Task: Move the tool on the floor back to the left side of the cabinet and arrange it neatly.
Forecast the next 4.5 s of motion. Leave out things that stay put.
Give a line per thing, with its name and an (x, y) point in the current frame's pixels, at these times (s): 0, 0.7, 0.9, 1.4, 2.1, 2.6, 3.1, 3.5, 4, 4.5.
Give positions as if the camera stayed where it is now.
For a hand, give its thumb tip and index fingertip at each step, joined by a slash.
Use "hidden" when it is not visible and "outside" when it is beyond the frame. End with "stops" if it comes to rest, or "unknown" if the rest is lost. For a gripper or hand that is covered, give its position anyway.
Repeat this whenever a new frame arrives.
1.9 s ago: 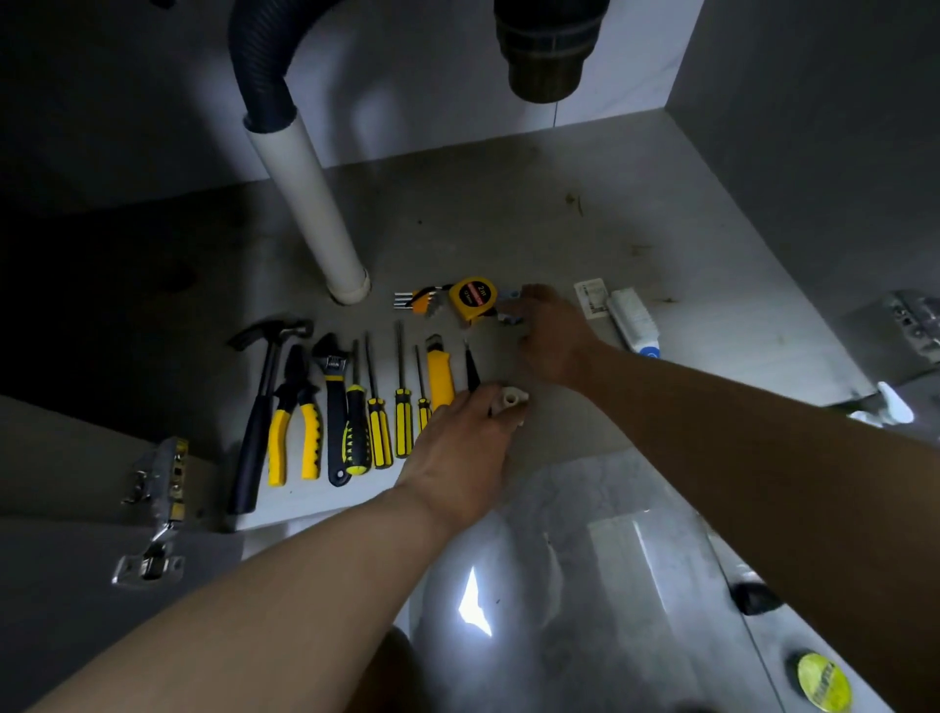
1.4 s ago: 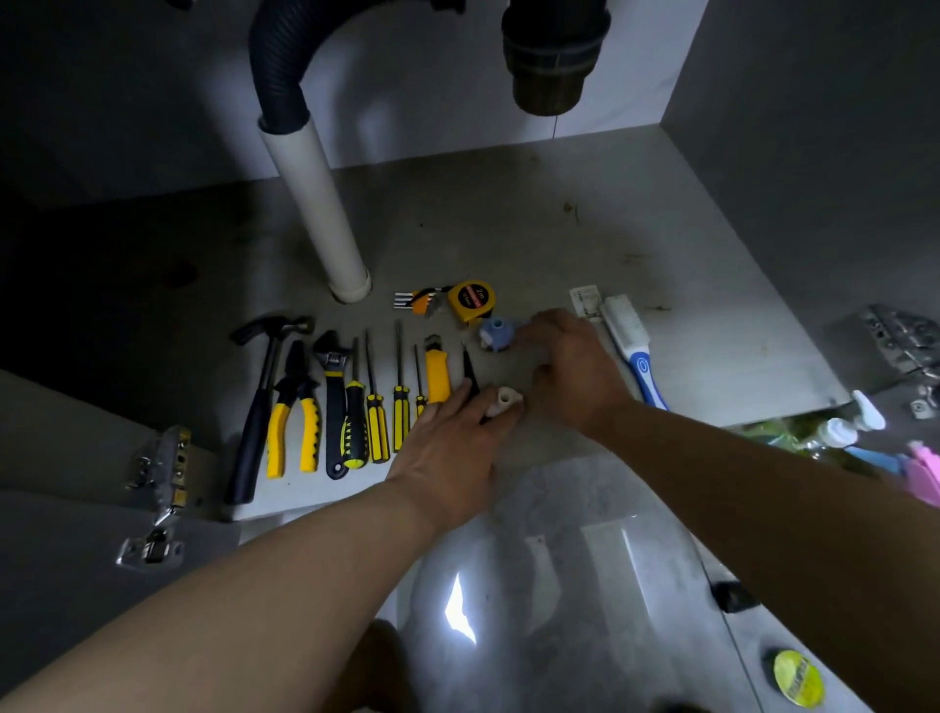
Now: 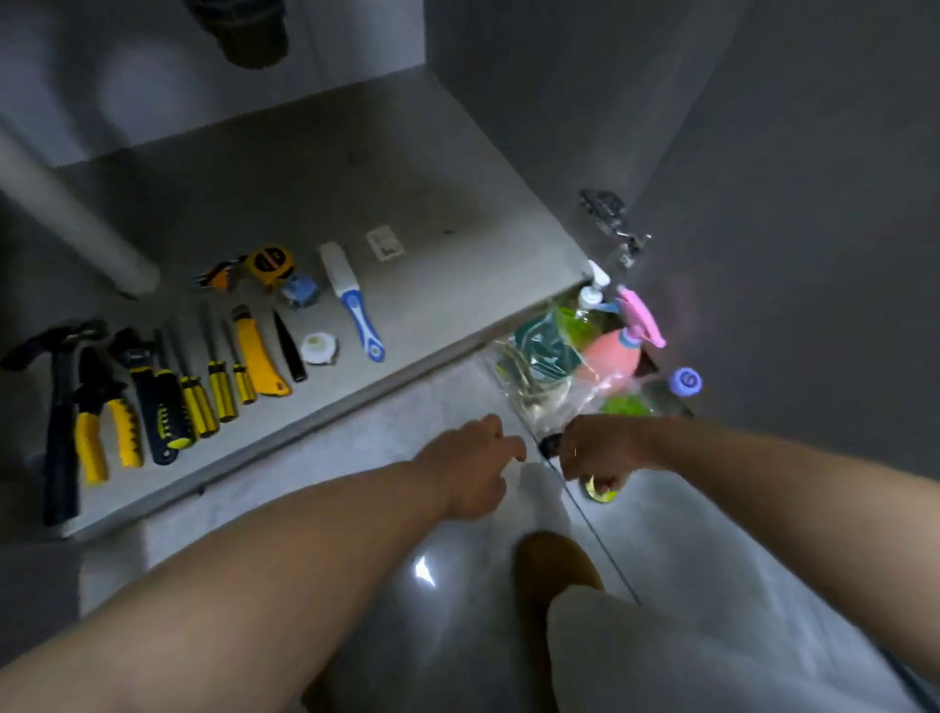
black bundled strap: (551, 444) (565, 452) (542, 474) (365, 306) (324, 288) (388, 315) stops
yellow tape roll: (599, 487) (590, 496) (571, 507) (455, 330) (368, 254) stops
clear bag of sponges: (538, 365) (538, 365) (538, 365) (538, 365) (538, 365) (538, 365) (538, 365) (532, 358) (510, 385) (510, 407)
left hand: (499, 473)/(518, 448) (548, 483)/(556, 468) (522, 489)/(523, 487) (352, 322)/(352, 317) (319, 314)/(316, 309) (348, 329)/(357, 328) (436, 378)/(436, 386) (538, 373)/(509, 389) (533, 390)/(516, 402) (536, 413)/(485, 404)
right hand: (571, 467)/(573, 474) (587, 514)/(582, 464) (558, 526)/(557, 484) (448, 346)/(446, 318) (373, 261)/(372, 261) (410, 302)/(407, 309) (503, 304)/(495, 315) (561, 381)/(565, 363) (535, 400)/(542, 386) (618, 434)/(637, 454)

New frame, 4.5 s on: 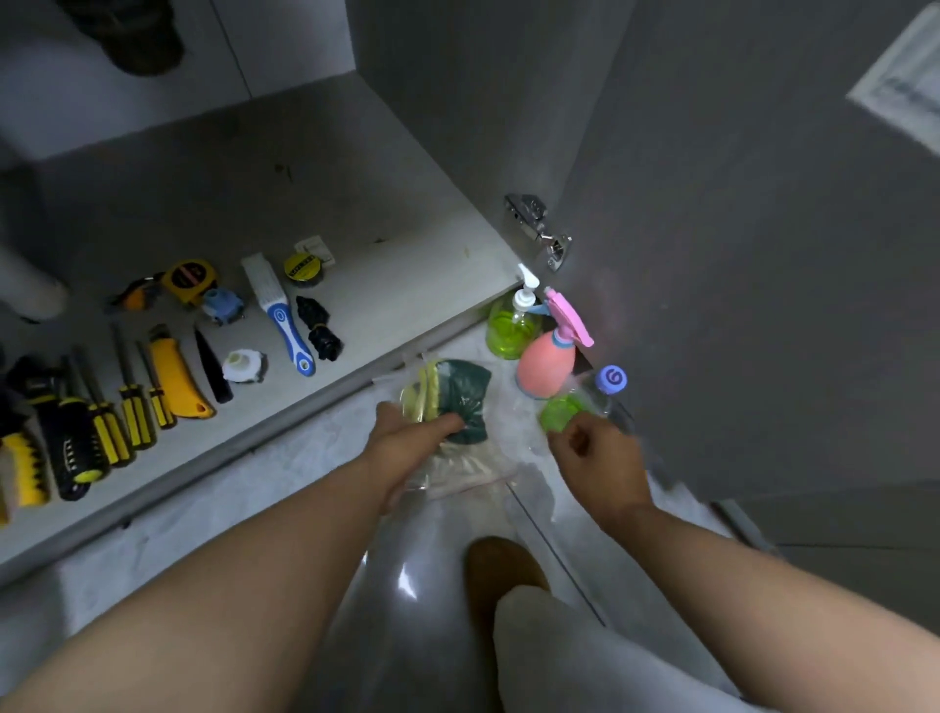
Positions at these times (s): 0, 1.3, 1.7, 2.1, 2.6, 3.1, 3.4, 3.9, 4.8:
clear bag of sponges: (445, 415) (168, 293) (198, 269) (265, 251) (276, 216) (317, 208) (323, 209) (316, 208) (330, 190)
clear bottle with blue cap: (580, 401) (379, 191) (424, 152) (443, 160) stops
pink spray bottle: (551, 354) (551, 354) (551, 354) (551, 354) (551, 354) (551, 354) (551, 354) (551, 354) (531, 360)
left hand: (467, 420)/(421, 413) (196, 289)/(145, 299) (225, 271)/(201, 275) (283, 245)/(266, 262) (317, 219)/(309, 226) (211, 268)/(226, 289) (218, 274)/(223, 292) (243, 279)/(255, 294) (463, 340)/(467, 336)
right hand: (551, 434)/(569, 453) (384, 138)/(389, 126) (434, 95)/(440, 82) (450, 112)/(443, 94) (306, 226)/(312, 249) (343, 208)/(359, 226) (344, 210)/(387, 204) (348, 207)/(370, 218) (559, 332)/(549, 295)

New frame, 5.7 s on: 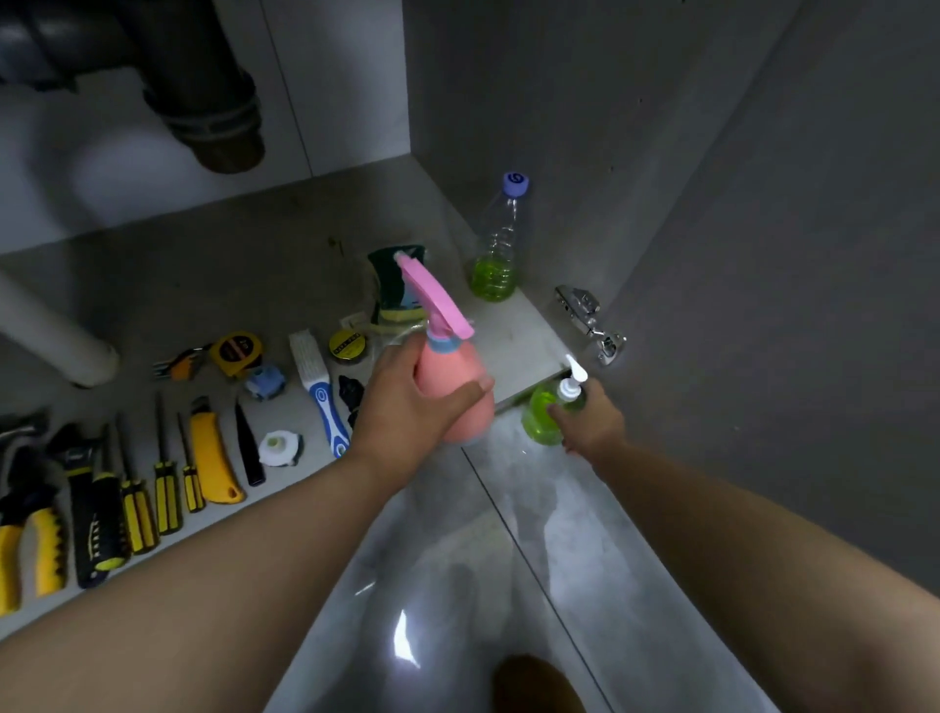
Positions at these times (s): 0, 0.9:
pink spray bottle: (448, 368) (445, 339)
green soap pump bottle: (549, 410) (557, 385)
left hand: (488, 379)/(449, 332) (465, 369)/(436, 322)
right hand: (545, 406)/(567, 383) (582, 337)/(605, 354)

